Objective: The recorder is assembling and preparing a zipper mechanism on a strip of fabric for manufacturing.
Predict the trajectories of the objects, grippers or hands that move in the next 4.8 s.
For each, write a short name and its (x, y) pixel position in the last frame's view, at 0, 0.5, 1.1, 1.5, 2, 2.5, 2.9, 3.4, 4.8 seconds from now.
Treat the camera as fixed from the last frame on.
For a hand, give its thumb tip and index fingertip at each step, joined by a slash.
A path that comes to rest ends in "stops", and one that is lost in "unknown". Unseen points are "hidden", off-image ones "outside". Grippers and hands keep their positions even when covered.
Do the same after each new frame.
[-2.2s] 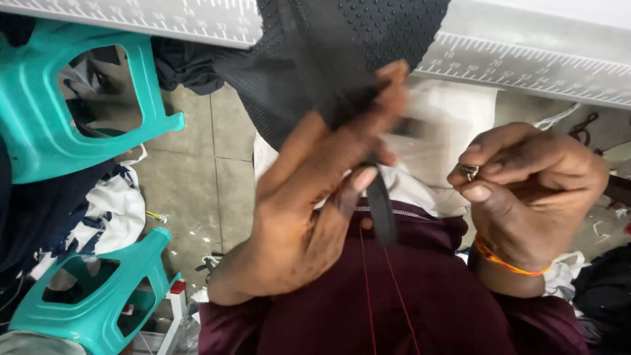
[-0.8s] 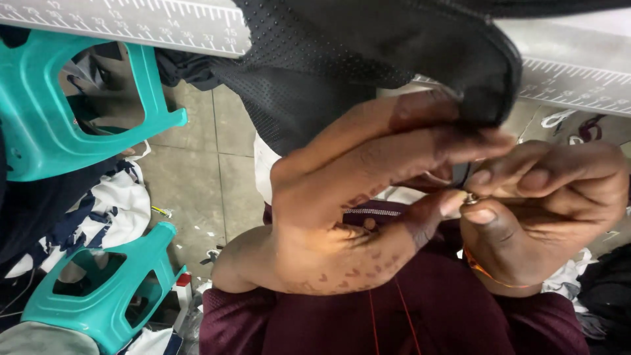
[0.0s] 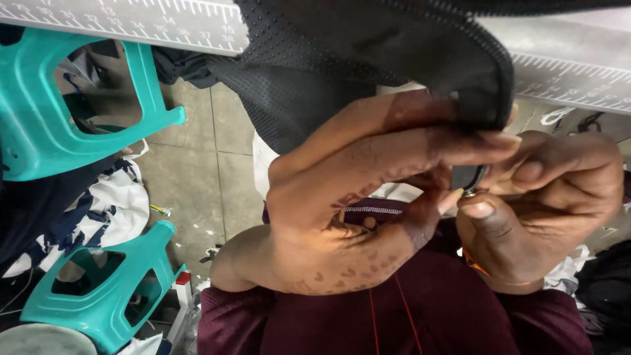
black zipper tape: (458, 28) (404, 33) (390, 39) (392, 39) (391, 42) (438, 31) (520, 45) (505, 40) (427, 23)
silver metal zipper slider: (467, 193) (466, 189) (461, 182) (458, 182) (459, 186) (454, 185) hidden hidden (450, 180)
left hand: (430, 180)/(464, 146) (446, 176)/(461, 119) (449, 173)/(444, 117) (445, 171)/(444, 140) (450, 172)/(447, 131) (452, 181)/(470, 142) (443, 195)/(504, 172) (437, 181)/(507, 154) (403, 169)/(445, 133)
right hand: (478, 194)/(531, 167) (471, 191)/(506, 188) (470, 188)/(518, 185) (460, 189)/(510, 194) (463, 189)/(511, 188) (467, 193)/(510, 199) (483, 182)/(527, 186) (472, 181)/(520, 189) (470, 182)/(521, 194)

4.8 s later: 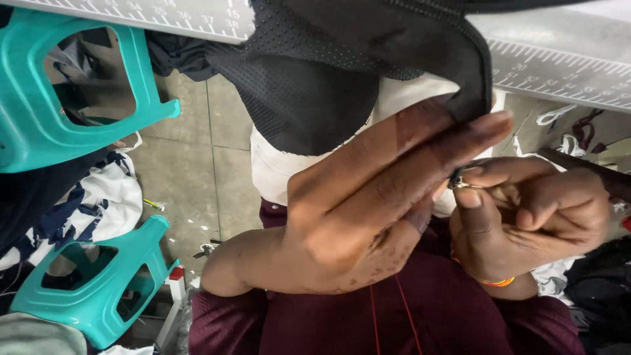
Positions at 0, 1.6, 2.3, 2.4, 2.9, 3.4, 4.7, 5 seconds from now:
black zipper tape: (449, 20) (535, 28) (485, 43) (476, 41) (470, 47) (457, 44) (405, 59) (403, 54)
silver metal zipper slider: (458, 181) hidden (466, 191) (470, 192) (455, 198) hidden (478, 209) (480, 212)
left hand: (415, 172)/(465, 137) (628, 200)/outside (422, 230)/(481, 149) (425, 227)/(479, 145) (446, 187)/(465, 160) (428, 202)/(454, 182) (446, 201)/(457, 188) (446, 206)/(454, 187)
right hand: (479, 184)/(532, 197) (479, 192)/(543, 203) (471, 203)/(537, 218) (480, 198)/(547, 212) (462, 204)/(509, 208) (450, 230)/(500, 247) (536, 199)/(546, 168) (506, 202)/(515, 178)

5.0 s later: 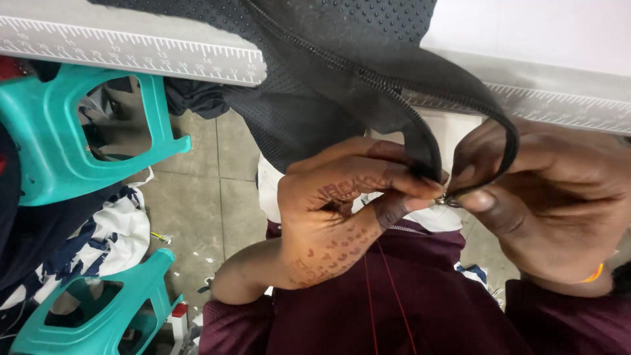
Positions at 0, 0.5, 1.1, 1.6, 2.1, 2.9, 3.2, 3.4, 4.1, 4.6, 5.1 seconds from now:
black zipper tape: (370, 77) (367, 66) (391, 48) (391, 48) (413, 47) (365, 61) (371, 79) (381, 69) (340, 111) (353, 113) (364, 122)
left hand: (418, 198)/(419, 180) (415, 197)/(413, 184) (419, 191)/(415, 175) (425, 193)/(422, 179) (423, 196)/(424, 183) (419, 195)/(417, 185) (417, 197)/(416, 186) (419, 198)/(414, 189) (415, 193)/(414, 181) (416, 203)/(417, 197) (442, 201)/(438, 165)
right hand: (464, 190)/(470, 171) (461, 181)/(472, 165) (461, 186)/(471, 182) (468, 179)/(474, 174) (475, 188)/(481, 185) (458, 181)/(471, 174) (453, 182)/(466, 173) (461, 183)/(469, 185) (463, 184)/(475, 170) (501, 195)/(499, 183) (458, 187)/(468, 158)

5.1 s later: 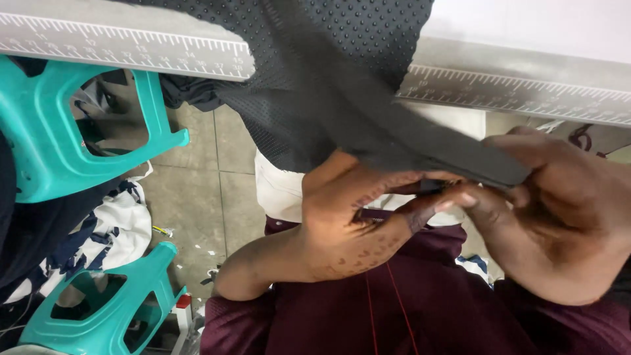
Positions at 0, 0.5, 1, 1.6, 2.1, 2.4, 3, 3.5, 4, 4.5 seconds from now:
black zipper tape: (365, 118) (364, 109) (378, 97) (385, 140) (400, 144) (426, 135) (401, 144) (413, 144) (405, 138) (393, 130)
silver metal zipper slider: (451, 191) (458, 172) (459, 184) (466, 243) (463, 244) (464, 240) (472, 234) (476, 239) (472, 228) (471, 225)
left hand: (444, 198)/(441, 162) (442, 183)/(443, 164) (430, 172)/(430, 168) (447, 215)/(431, 211) (437, 218)/(439, 224) (435, 218)/(442, 222) (443, 216)/(443, 219) (446, 221)/(443, 220) (451, 209)/(444, 208) (445, 199)/(438, 200)
right hand: (461, 184)/(471, 154) (461, 176)/(460, 151) (509, 180)/(467, 156) (500, 247)/(508, 244) (493, 241)/(524, 254) (488, 232)/(522, 255) (487, 229)/(496, 227) (494, 236)/(507, 224) (490, 228)/(497, 221) (503, 233)/(496, 205)

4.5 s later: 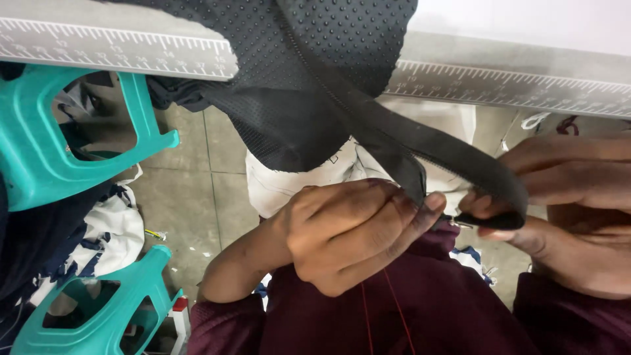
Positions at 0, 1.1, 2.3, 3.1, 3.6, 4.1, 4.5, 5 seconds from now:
black zipper tape: (380, 128) (332, 116) (307, 146) (327, 132) (322, 119) (316, 119) (326, 129) (319, 130)
silver metal zipper slider: (459, 223) hidden hidden (408, 202) (403, 189) (398, 201) (407, 207) (399, 221)
left hand: (433, 198)/(426, 199) (405, 207)/(401, 183) (395, 198)/(404, 181) (395, 195)/(397, 177) (389, 189)/(386, 177) (387, 202)/(391, 182) (383, 202)/(386, 176) (387, 236)/(404, 192)
right hand: (493, 229)/(485, 201) (423, 226)/(445, 200) (418, 188)/(432, 177) (420, 186)/(437, 172) (416, 183)/(442, 163) (402, 221)/(418, 204) (415, 202)/(428, 199) (412, 229)/(418, 213)

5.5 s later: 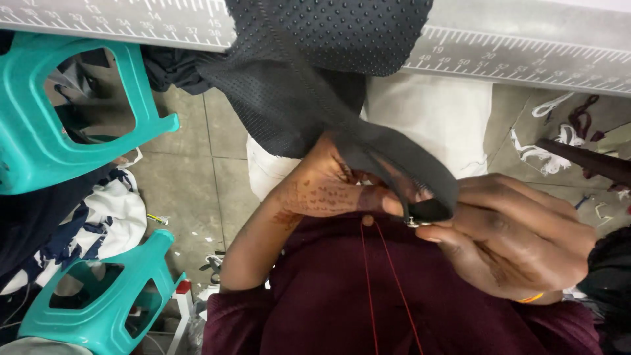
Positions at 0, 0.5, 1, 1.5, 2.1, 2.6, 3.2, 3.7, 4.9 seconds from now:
black zipper tape: (340, 123) (345, 92) (332, 109) (332, 97) (336, 96) (326, 107) (289, 151) (294, 152) (305, 152)
silver metal zipper slider: (412, 222) (432, 213) (432, 217) (429, 208) (432, 206) (432, 205) (428, 206) (432, 200) (431, 196)
left hand: (400, 208)/(408, 194) (421, 212)/(425, 189) (392, 195)/(416, 181) (407, 201)/(411, 184) (407, 222)/(412, 181) (420, 214)/(418, 191) (416, 222)/(387, 150) (424, 266)/(421, 201) (425, 206)/(420, 183)
right hand: (414, 230)/(434, 211) (449, 202)/(458, 207) (443, 211)/(455, 208) (440, 208)/(452, 205) (449, 204)/(458, 201) (452, 197)/(458, 196) (447, 195)/(456, 197) (441, 209)/(453, 194) (453, 201)/(447, 190)

